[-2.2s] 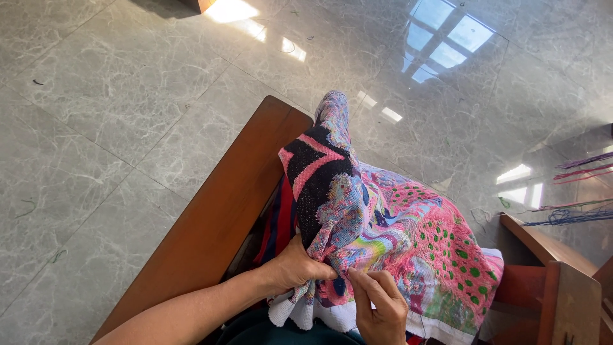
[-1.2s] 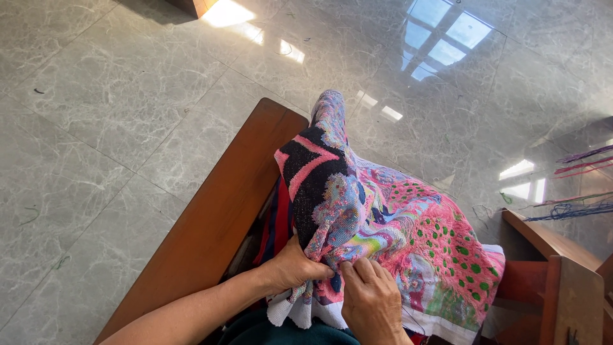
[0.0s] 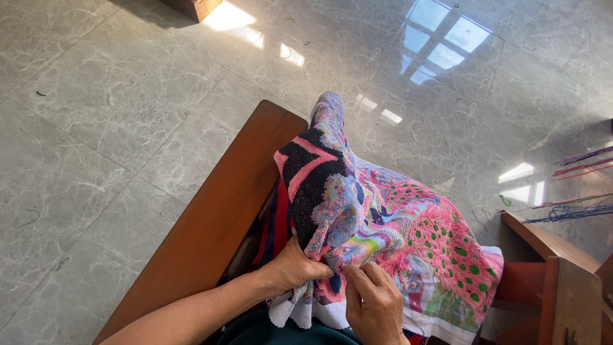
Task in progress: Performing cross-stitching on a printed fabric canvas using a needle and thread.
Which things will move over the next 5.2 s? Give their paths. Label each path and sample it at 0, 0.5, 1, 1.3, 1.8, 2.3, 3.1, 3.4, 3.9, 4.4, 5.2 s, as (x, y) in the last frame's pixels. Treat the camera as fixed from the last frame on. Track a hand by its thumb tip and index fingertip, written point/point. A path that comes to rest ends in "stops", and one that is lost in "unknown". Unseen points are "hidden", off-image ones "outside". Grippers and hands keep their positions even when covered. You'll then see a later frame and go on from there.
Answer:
colorful printed cross-stitch canvas: (374, 225) (374, 226) (374, 226) (374, 226) (373, 226) (374, 221) (398, 223) (402, 225) (397, 222) (393, 221) (369, 216)
needle with dark blue thread: (341, 268) (341, 268) (341, 268) (341, 269) (337, 266) (353, 266) (402, 287) (405, 290) (399, 289) (392, 288) (340, 255)
left hand: (336, 272)/(327, 229) (337, 273)/(335, 237) (337, 274)/(325, 229) (337, 273)/(334, 234) (333, 272)/(323, 228) (352, 261)/(337, 240) (392, 281)/(388, 276) (396, 282)/(385, 272) (388, 284)/(380, 278) (386, 285)/(382, 277) (334, 267)/(333, 236)
right hand: (350, 273)/(344, 269) (349, 271)/(344, 270) (349, 272)/(344, 271) (349, 272)/(344, 269) (344, 270)/(341, 267) (357, 269)/(354, 265) (402, 291)/(407, 287) (401, 296)/(407, 293) (395, 295)/(402, 294) (392, 296)/(400, 288) (342, 251)/(345, 258)

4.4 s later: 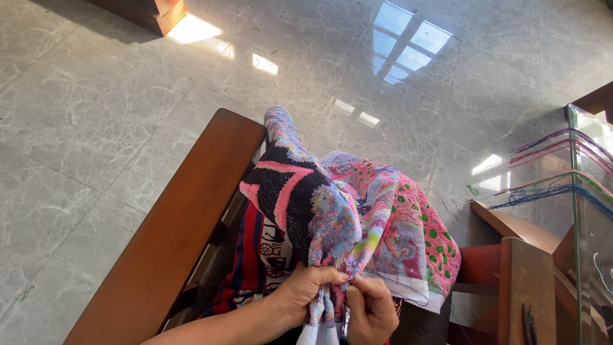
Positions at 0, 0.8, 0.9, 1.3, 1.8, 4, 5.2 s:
colorful printed cross-stitch canvas: (351, 216) (326, 212) (325, 214) (321, 215) (330, 213) stops
needle with dark blue thread: (351, 280) (297, 253) (309, 238) (397, 240) (310, 236) hidden (308, 268)
left hand: (346, 277)/(343, 271) (294, 265)/(295, 236) (294, 264)/(292, 229) (291, 264)/(295, 229) (286, 270)/(282, 232) (299, 268)/(298, 231) (304, 267)/(302, 232)
right hand: (350, 287)/(357, 278) (299, 248)/(303, 255) (319, 233)/(311, 238) (409, 211)/(405, 232) (308, 236)/(324, 257) unknown

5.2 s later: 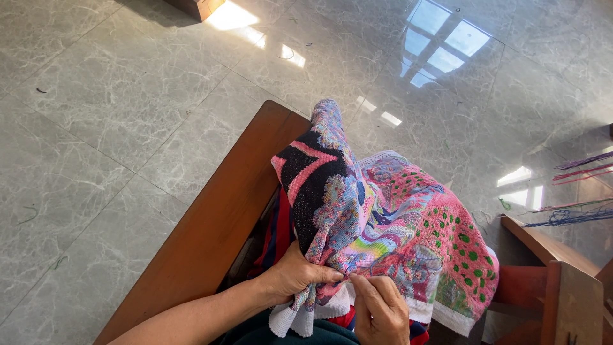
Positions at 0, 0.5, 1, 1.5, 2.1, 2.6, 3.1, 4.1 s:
needle with dark blue thread: (347, 278) (346, 277) (344, 277) (345, 276) hidden hidden (408, 297) (347, 277)

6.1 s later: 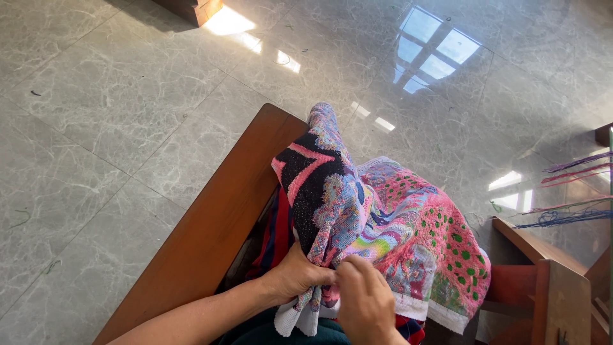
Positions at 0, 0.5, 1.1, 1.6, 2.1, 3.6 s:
needle with dark blue thread: (338, 271) (344, 276) (351, 281) (347, 275) stops
left hand: (348, 279)/(344, 247) (343, 275)/(339, 238) (342, 276)/(334, 233) (344, 275)/(339, 237) (346, 275)/(342, 237) (342, 274)/(334, 235)

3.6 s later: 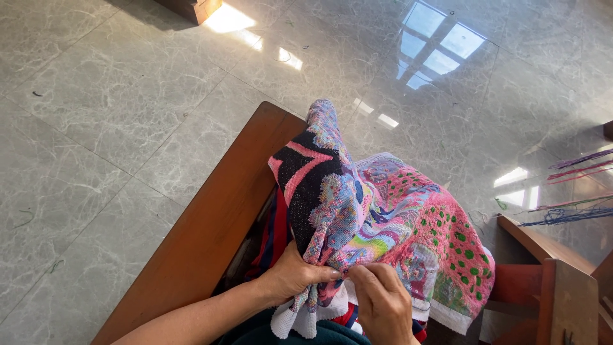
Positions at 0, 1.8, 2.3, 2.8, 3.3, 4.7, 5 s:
needle with dark blue thread: (344, 274) (339, 273) (385, 290) (426, 305) (345, 276) (344, 273) (342, 269)
left hand: (342, 273)/(334, 233) (342, 282)/(335, 265) (339, 275)/(323, 228) (344, 277)/(330, 228) (345, 276)/(336, 236) (344, 275)/(333, 231) (342, 277)/(340, 246)

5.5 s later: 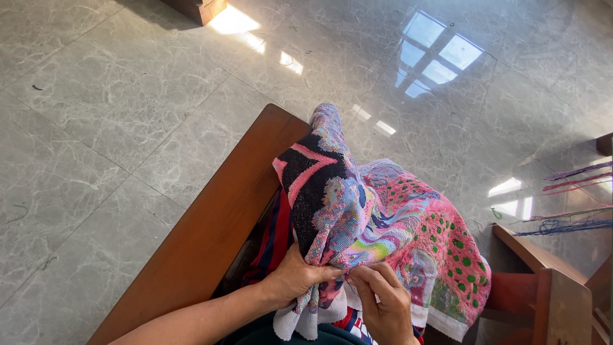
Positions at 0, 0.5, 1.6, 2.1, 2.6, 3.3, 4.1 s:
needle with dark blue thread: (345, 275) (345, 275) (407, 293) (476, 309) (339, 289) (347, 281) (343, 278)
left hand: (344, 271)/(337, 233) (343, 271)/(331, 234) (342, 281)/(340, 246) (340, 280)/(322, 230) (341, 275)/(331, 236) stops
right hand: (354, 277)/(351, 273) (352, 275)/(350, 275) (480, 298)/(462, 301) (509, 299)/(515, 292) (347, 305)/(342, 300) (356, 290)/(353, 277) (355, 282)/(349, 276)

